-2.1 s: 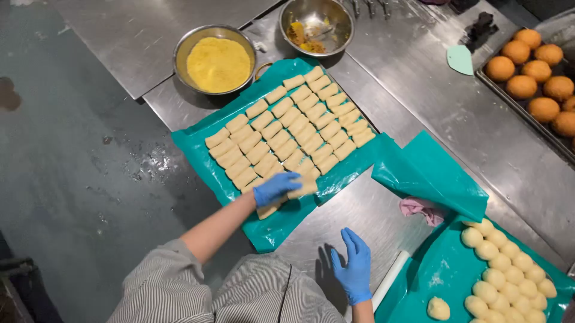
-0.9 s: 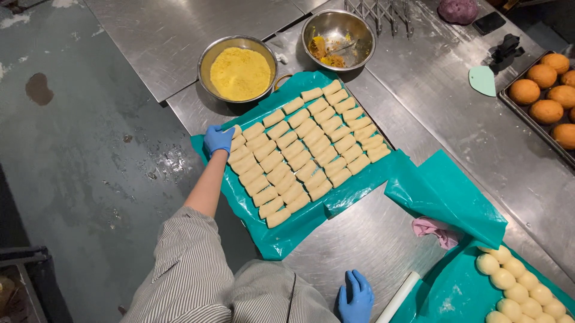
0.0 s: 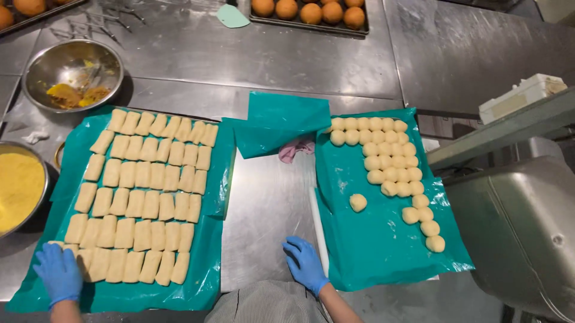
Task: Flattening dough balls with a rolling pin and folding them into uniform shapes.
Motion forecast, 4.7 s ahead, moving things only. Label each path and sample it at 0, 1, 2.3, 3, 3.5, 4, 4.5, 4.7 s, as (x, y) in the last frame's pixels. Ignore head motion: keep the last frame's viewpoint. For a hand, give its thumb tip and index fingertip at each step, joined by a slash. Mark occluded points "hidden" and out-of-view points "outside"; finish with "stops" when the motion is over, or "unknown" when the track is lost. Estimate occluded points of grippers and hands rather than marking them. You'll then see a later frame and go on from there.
pale dough piece: hidden (339, 114) (308, 229) (293, 229) (280, 234) (280, 239) (274, 249) (274, 249)
white rolling pin: (319, 231) (319, 231) (319, 231) (319, 231) (319, 231) (310, 227) (283, 255) (280, 238)
folded teal plastic sheet: (279, 124) (279, 124) (294, 102) (268, 133) stops
left hand: (74, 250)/(57, 246) (260, 219)/(262, 206) (289, 115)/(287, 121) (287, 214)/(289, 211) (277, 225)/(276, 221) (281, 232)/(285, 222) (262, 256)/(259, 238) (260, 228)/(255, 209)
right hand: (288, 258)/(285, 244) (344, 109)/(330, 109) (304, 232)/(315, 220) (288, 233)/(299, 219) (296, 238)/(310, 223) (312, 249)/(322, 236) (289, 259)/(295, 239) (287, 237)/(294, 215)

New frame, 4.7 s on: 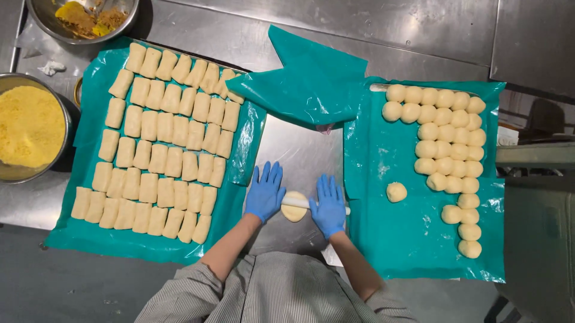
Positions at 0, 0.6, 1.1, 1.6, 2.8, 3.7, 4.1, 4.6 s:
pale dough piece: (294, 206) (294, 206) (294, 206) (294, 206) (292, 216) (290, 221) (292, 214) (294, 209)
white rolling pin: (304, 204) (304, 204) (303, 210) (296, 249) (293, 150) stops
left hand: (284, 189)/(280, 168) (286, 180)/(282, 159) (286, 186)/(275, 162) (270, 251)/(269, 230) (296, 189)/(297, 179) (287, 221)/(291, 202) (287, 247)/(288, 218) (291, 234)/(284, 209)
right hand: (309, 201)/(321, 179) (305, 210)/(305, 200) (310, 194)/(323, 172) (305, 257)/(308, 242) (303, 186)/(302, 174) (299, 221)/(299, 205) (290, 241)/(303, 214) (292, 231)/(309, 211)

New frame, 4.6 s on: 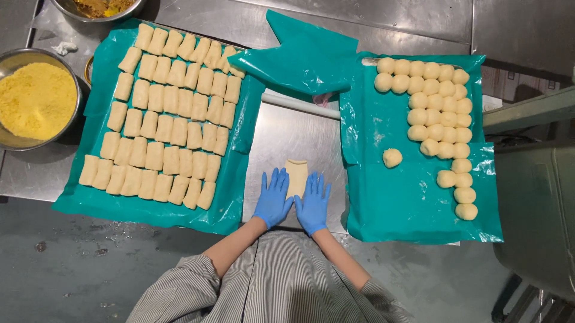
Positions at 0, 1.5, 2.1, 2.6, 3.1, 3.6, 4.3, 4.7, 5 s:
pale dough piece: (296, 181) (294, 181) (294, 185) (270, 179) (209, 199) (182, 205) (184, 215) (179, 213) (188, 218)
left hand: (294, 200)/(286, 176) (292, 192)/(291, 171) (289, 190)/(289, 182) (260, 180)/(256, 175) (202, 205)/(200, 189) (177, 207)/(177, 196) (185, 210)/(174, 203) (167, 208)/(167, 205) (199, 183)/(183, 175)
right hand: (295, 199)/(311, 178) (298, 189)/(303, 171) (293, 188)/(295, 179) (268, 190)/(271, 183) (216, 203)/(214, 185) (190, 212)/(190, 199) (192, 222)/(184, 216) (197, 229)/(186, 217) (272, 174)/(273, 170)

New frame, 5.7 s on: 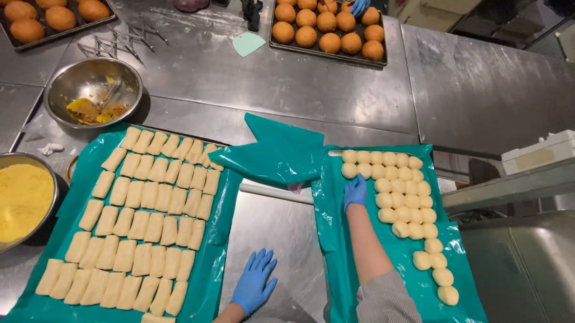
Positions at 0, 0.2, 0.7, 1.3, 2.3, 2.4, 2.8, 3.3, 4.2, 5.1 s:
pale dough piece: (349, 170) (349, 163) (272, 257) (268, 271) (272, 265) (272, 265) (272, 265) (272, 265) (272, 265) (276, 276)
white rolling pin: (277, 194) (277, 194) (277, 194) (277, 194) (275, 274) (272, 285) (273, 255) (272, 231) (273, 272) (304, 280)
left hand: (275, 278)/(275, 257) (276, 278)/(275, 257) (265, 260)/(265, 246) (269, 267)/(267, 255) (252, 276)/(257, 258) (253, 290)/(257, 272) (259, 243)/(253, 221) (261, 207)/(258, 193) (260, 253)/(248, 229) (274, 259)/(272, 241)
right hand: (360, 174)/(356, 172) (354, 159)/(351, 165) (274, 262)/(279, 248) (288, 252)/(292, 245) (291, 285)/(292, 272) (289, 296)/(289, 282) (288, 248)/(296, 226) (283, 240)/(282, 221) (283, 255)/(299, 232) (305, 291)/(311, 283)

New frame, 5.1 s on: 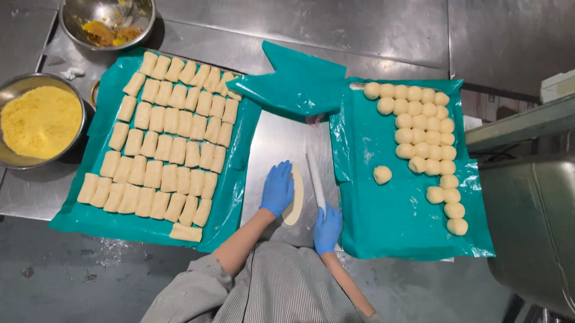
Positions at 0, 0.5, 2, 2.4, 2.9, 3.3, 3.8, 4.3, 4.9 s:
pale dough piece: (292, 194) (295, 198) (296, 197) (293, 193) (295, 193) (297, 193) (291, 190) (292, 195) (254, 184)
white rolling pin: (319, 193) (339, 184) stops
left hand: (290, 179)/(288, 163) (302, 199)/(296, 175) (299, 210)/(292, 182) (303, 228)/(307, 201) (310, 196)/(301, 169) (298, 201)/(293, 176) (290, 197)/(283, 177) (290, 200)/(288, 189) (248, 180)/(255, 177)
right hand: (318, 209)/(323, 203) (319, 205)/(326, 190) (319, 205)/(324, 191) (318, 206)/(323, 192) (318, 206)/(323, 192) (311, 207)/(318, 191) (295, 200)/(300, 186) (294, 200)/(297, 189) (264, 198)/(261, 188)

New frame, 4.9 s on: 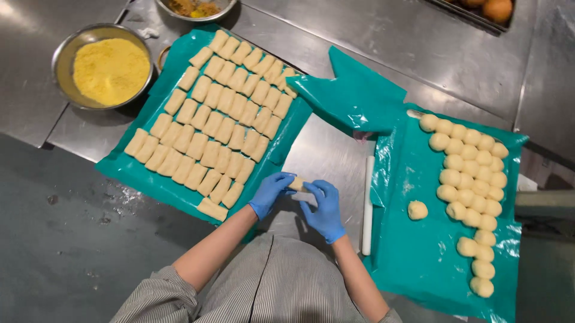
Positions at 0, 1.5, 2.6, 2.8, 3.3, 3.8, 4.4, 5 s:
pale dough piece: (296, 184) (186, 188) (183, 193) (204, 191) stops
pale dough ball: (429, 123) (429, 123) (429, 123) (429, 123) (431, 120) (394, 134) (340, 203) hidden
left hand: (289, 178)/(295, 177) (182, 183)/(169, 171) (178, 191)/(169, 186) (228, 156)/(221, 148) (326, 179)/(326, 171) (341, 165)/(343, 157) (332, 202)/(333, 196) (348, 209)/(352, 195)
right hand: (303, 201)/(303, 190) (295, 193)/(299, 181) (337, 193)/(341, 182) (416, 164)/(420, 160) (437, 120)/(433, 119) (394, 145)/(402, 137) (335, 213)/(345, 202) (371, 231)/(384, 221)

